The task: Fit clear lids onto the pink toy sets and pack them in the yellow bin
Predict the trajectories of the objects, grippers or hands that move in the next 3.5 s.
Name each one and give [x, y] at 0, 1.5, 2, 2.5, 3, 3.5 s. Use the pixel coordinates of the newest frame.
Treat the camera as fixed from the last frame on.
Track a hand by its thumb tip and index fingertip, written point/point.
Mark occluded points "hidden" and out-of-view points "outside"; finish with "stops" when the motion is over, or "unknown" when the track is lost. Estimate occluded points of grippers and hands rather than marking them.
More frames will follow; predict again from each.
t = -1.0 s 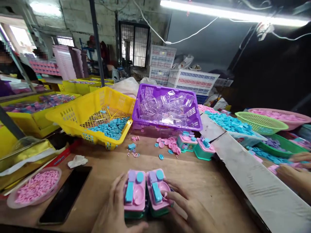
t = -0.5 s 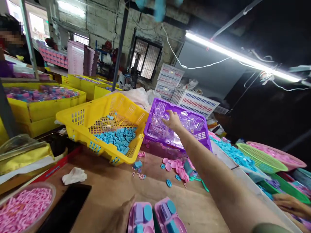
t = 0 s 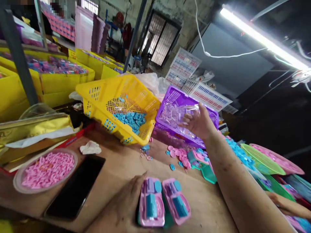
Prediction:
clear plastic lid: [190, 116] [179, 201] [150, 204] [149, 201] [150, 204] [151, 202]
left hand: [147, 222]/[147, 173] outside/[152, 180] unknown
right hand: [191, 104]/[187, 108] outside/[157, 174] [139, 228]/[140, 179] [139, 211]/[139, 176] [139, 213]/[138, 178] [140, 211]/[139, 179]

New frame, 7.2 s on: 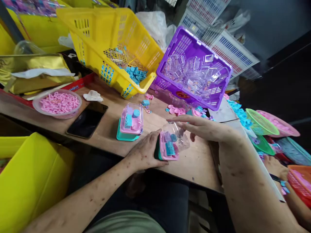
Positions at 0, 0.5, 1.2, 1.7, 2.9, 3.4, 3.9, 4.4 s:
pink and teal toy set: [167, 146] [167, 147] [167, 147] hidden [153, 131] [148, 118] stops
pink and teal toy set: hidden hidden hidden hidden [225, 166] [181, 150] [179, 149] [177, 148]
clear plastic lid: [177, 135] [174, 144] [170, 143] [170, 143] [155, 122] [150, 112] stops
right hand: [176, 126]/[166, 123] [167, 143]/[167, 130] [169, 145]/[163, 129] [167, 146]/[162, 131] [181, 135]/[179, 121] [186, 144]/[186, 131] [177, 61]/[187, 52] [204, 77]/[202, 69]

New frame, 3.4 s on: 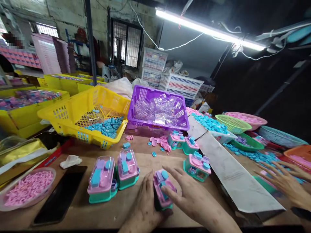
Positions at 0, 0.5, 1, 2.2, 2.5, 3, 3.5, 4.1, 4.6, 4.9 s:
pink and teal toy set: [163, 189] [165, 187] [167, 186] [165, 187] [166, 186] [166, 186] [166, 186] [168, 187] [142, 163] [139, 162]
clear plastic lid: hidden hidden [157, 112] [164, 155] [167, 172] [167, 179] [167, 182] [169, 183] [142, 157] [140, 156]
right hand: [166, 180]/[164, 164] [140, 107]/[145, 99] [157, 117]/[155, 111] unknown

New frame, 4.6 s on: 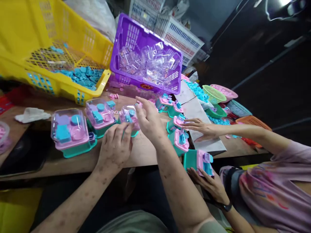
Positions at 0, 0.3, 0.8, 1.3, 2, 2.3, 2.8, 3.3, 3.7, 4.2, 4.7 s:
pink and teal toy set: [179, 141] [172, 140] [147, 141] [154, 143] [151, 144] stops
clear plastic lid: hidden hidden hidden hidden [147, 70] [156, 67] [151, 139] [153, 136] [149, 139] stops
left hand: [129, 136]/[134, 123] [142, 151]/[146, 140] [146, 156]/[139, 127] [149, 154]/[146, 132] [150, 161]/[147, 131] [148, 160]/[147, 132] [150, 159]/[144, 129] [150, 159]/[141, 128] [150, 160]/[142, 129] stops
right hand: [139, 103]/[134, 99] [170, 133]/[169, 127] [154, 96]/[151, 92] [143, 73]/[153, 68] [144, 74]/[147, 69] [152, 65]/[154, 60] [152, 150]/[142, 125] [146, 139]/[144, 121] [147, 135]/[141, 124] [147, 138]/[140, 126] [147, 137]/[140, 126]

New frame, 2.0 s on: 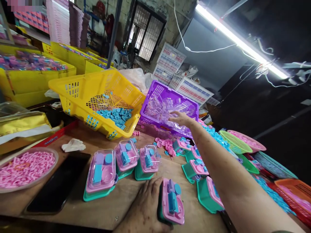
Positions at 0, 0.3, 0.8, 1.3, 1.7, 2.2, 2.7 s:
clear plastic lid: [170, 117] [178, 117] [177, 199] [180, 196] [174, 199] stops
left hand: [168, 231]/[166, 182] [167, 229]/[167, 183] [169, 226]/[165, 180] [169, 227]/[161, 178] [169, 228]/[163, 179] stops
right hand: [167, 121]/[169, 116] [176, 116]/[176, 111] [179, 217]/[168, 178] [172, 199]/[170, 174] [172, 193]/[165, 175] [171, 196]/[163, 177] [171, 195]/[163, 177]

